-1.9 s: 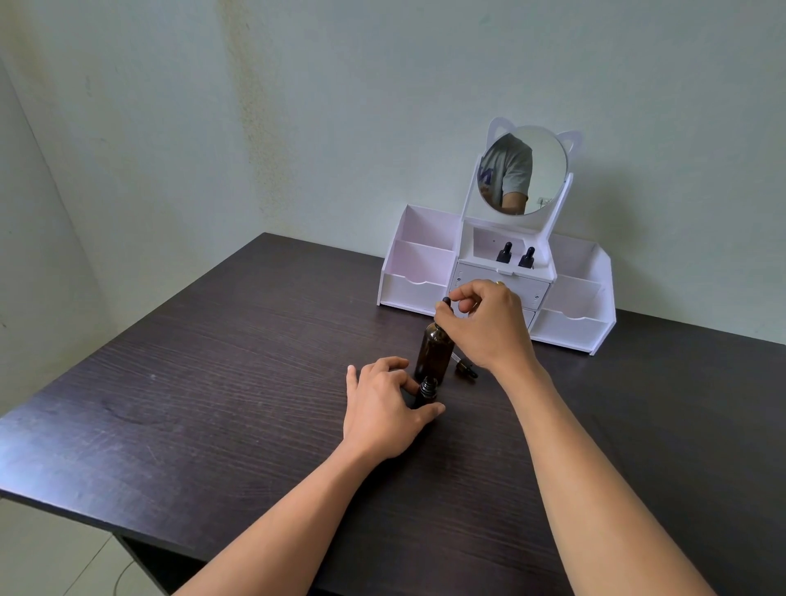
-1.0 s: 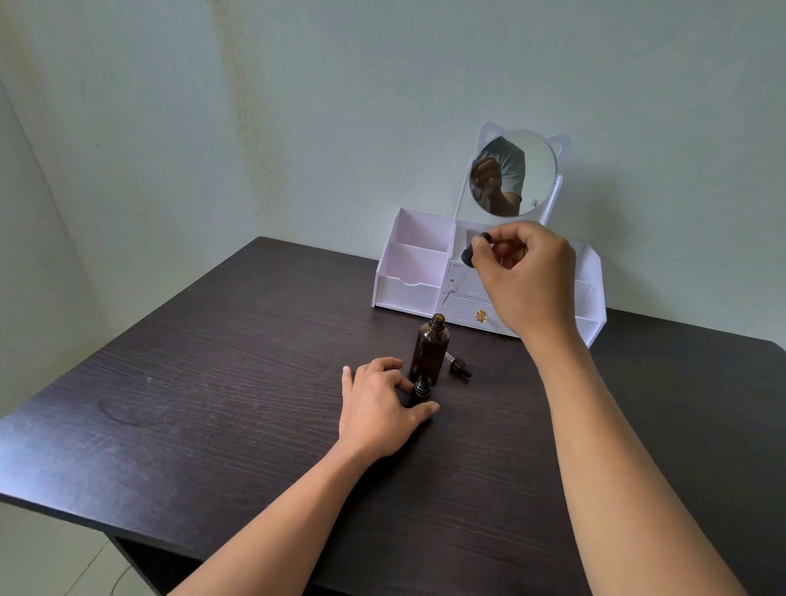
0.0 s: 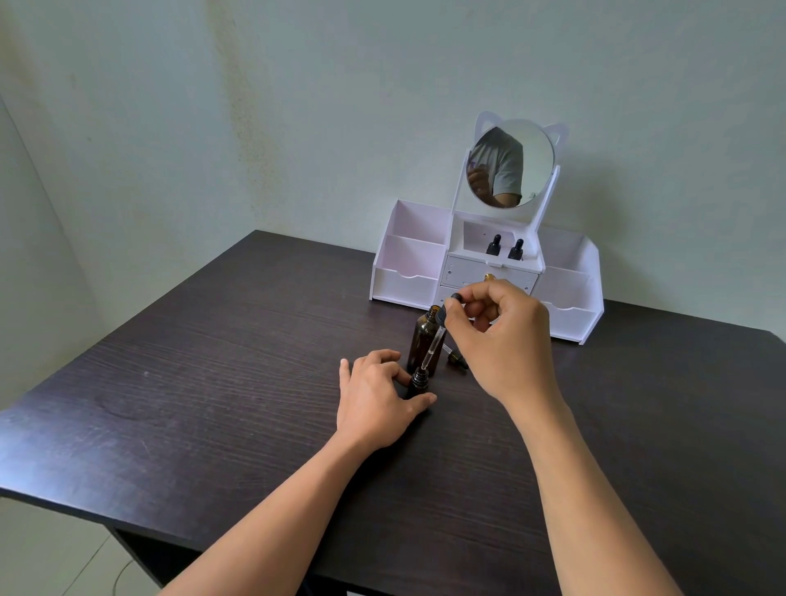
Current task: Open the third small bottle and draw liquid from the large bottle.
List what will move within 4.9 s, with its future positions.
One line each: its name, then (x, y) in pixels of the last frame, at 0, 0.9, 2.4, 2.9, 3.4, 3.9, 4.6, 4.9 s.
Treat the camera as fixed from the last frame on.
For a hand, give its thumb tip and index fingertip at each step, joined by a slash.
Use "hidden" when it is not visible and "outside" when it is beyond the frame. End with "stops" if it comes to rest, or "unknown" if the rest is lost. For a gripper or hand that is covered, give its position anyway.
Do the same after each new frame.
large black dropper cap with glass pipette: (445, 313) (440, 322) (469, 271) (457, 267) (439, 285) (437, 295) (433, 307) (433, 309)
right hand: (449, 300)/(454, 300) (445, 306)/(448, 315) (478, 257)/(483, 257) (464, 252)/(467, 252) (443, 271)/(444, 273) (440, 279)/(441, 285) (436, 285)/(438, 291) (436, 289)/(438, 292)

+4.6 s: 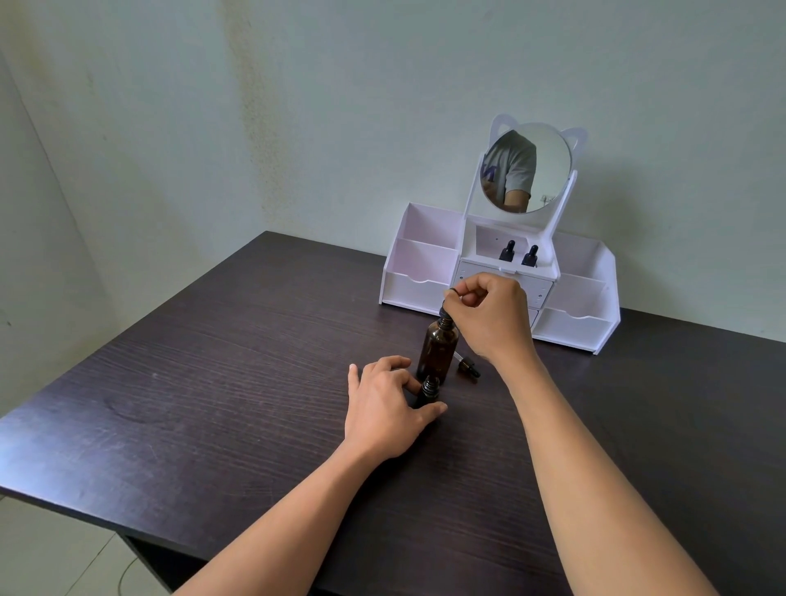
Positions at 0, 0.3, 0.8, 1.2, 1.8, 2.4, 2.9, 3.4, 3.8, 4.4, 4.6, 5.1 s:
large black dropper cap with glass pipette: (446, 315) (446, 316) (447, 317) (445, 315) (478, 258) (477, 296) (456, 322) (450, 327) (450, 327) (451, 328) (454, 326) (487, 267)
right hand: (450, 292)/(452, 298) (450, 296)/(452, 299) (451, 299)/(451, 303) (445, 300)/(453, 297) (485, 245)/(492, 247) (482, 281)/(486, 272) (459, 313)/(461, 305) (453, 316)/(454, 313) (453, 318)/(456, 301) (443, 327)/(451, 318) (447, 324)/(456, 307) (494, 255)/(501, 252)

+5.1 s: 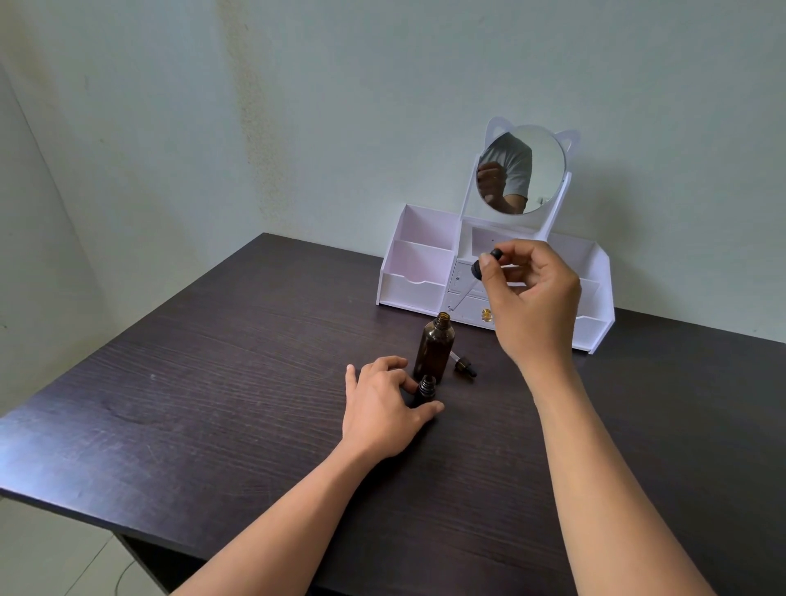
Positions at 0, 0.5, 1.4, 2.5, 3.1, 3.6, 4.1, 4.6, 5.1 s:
large black dropper cap with glass pipette: (481, 267) (451, 297) (443, 303) (442, 313) (451, 290) (497, 249) (460, 306) (447, 325) (443, 327)
right hand: (488, 255)/(495, 251) (451, 284)/(457, 284) (444, 290)/(450, 289) (443, 305)/(447, 305) (454, 276)/(459, 275) (507, 232)/(512, 232) (465, 293)/(471, 290) (450, 312)/(455, 315) (446, 316)/(451, 317)

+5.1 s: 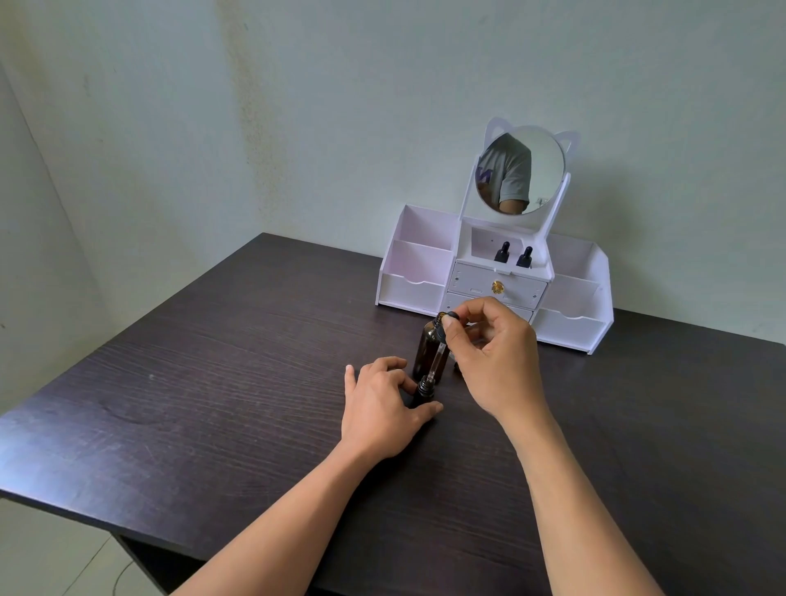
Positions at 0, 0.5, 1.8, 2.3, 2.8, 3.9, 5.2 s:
large black dropper cap with glass pipette: (443, 328) (444, 328) (445, 329) (446, 331) (446, 328) (445, 308) (443, 314)
small black dropper cap: (457, 367) (457, 367) (457, 367) (457, 367) (457, 367) (457, 367) (494, 349)
right hand: (446, 317)/(451, 318) (436, 322)/(450, 312) (440, 321)/(449, 316) (439, 323)/(451, 319) (438, 324)/(451, 306) (439, 297)/(453, 275) (487, 349)/(486, 337)

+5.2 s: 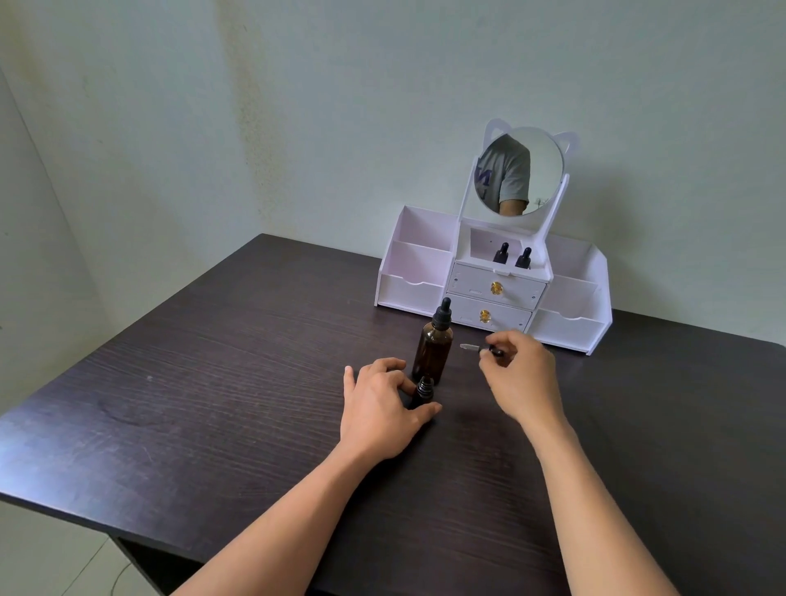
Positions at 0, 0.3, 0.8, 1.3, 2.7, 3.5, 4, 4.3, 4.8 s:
small black dropper cap: (494, 350) (510, 319) (438, 352) (430, 372) stops
right hand: (486, 351)/(485, 338) (504, 323)/(501, 304) (438, 358)/(432, 335) (432, 376)/(424, 354) (425, 377)/(417, 353) (409, 375)/(420, 352) (417, 378)/(420, 347) (415, 378)/(416, 341) (413, 377)/(420, 359)

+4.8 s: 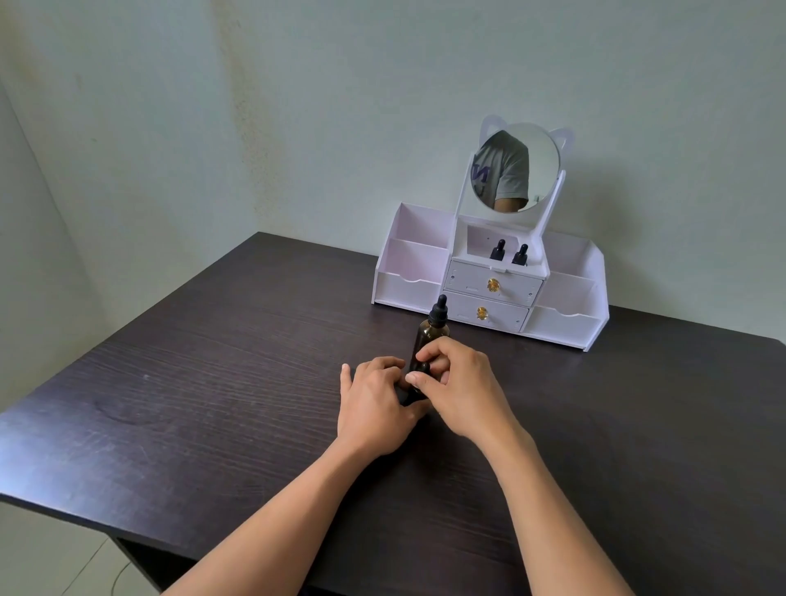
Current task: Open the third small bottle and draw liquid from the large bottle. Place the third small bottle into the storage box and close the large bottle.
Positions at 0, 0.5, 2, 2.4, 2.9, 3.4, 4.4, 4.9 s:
large black dropper cap with glass pipette: (438, 312) (438, 312) (438, 312) (438, 312) (438, 312) (438, 312) (423, 334) (426, 335)
small black dropper cap: (421, 371) (427, 372) (502, 204) (481, 227) (475, 235) stops
small amber glass bottle: (414, 394) (419, 392) (492, 223) (477, 241) stops
large amber glass bottle: (426, 343) (426, 343) (426, 343) (426, 343) (426, 343) (425, 337) (415, 359) (414, 365)
left hand: (429, 394)/(408, 382) (435, 393)/(414, 387) (444, 375)/(409, 347) (439, 371)/(409, 351) (437, 368)/(407, 350) (438, 368)/(409, 349) (437, 382)/(417, 362) (444, 381)/(421, 354)
right hand: (409, 372)/(416, 354) (426, 380)/(405, 348) (502, 201)/(498, 191) (480, 229)/(473, 225) (473, 242)/(471, 242) (474, 202)/(482, 193) (406, 357)/(422, 327) (425, 327)/(433, 309)

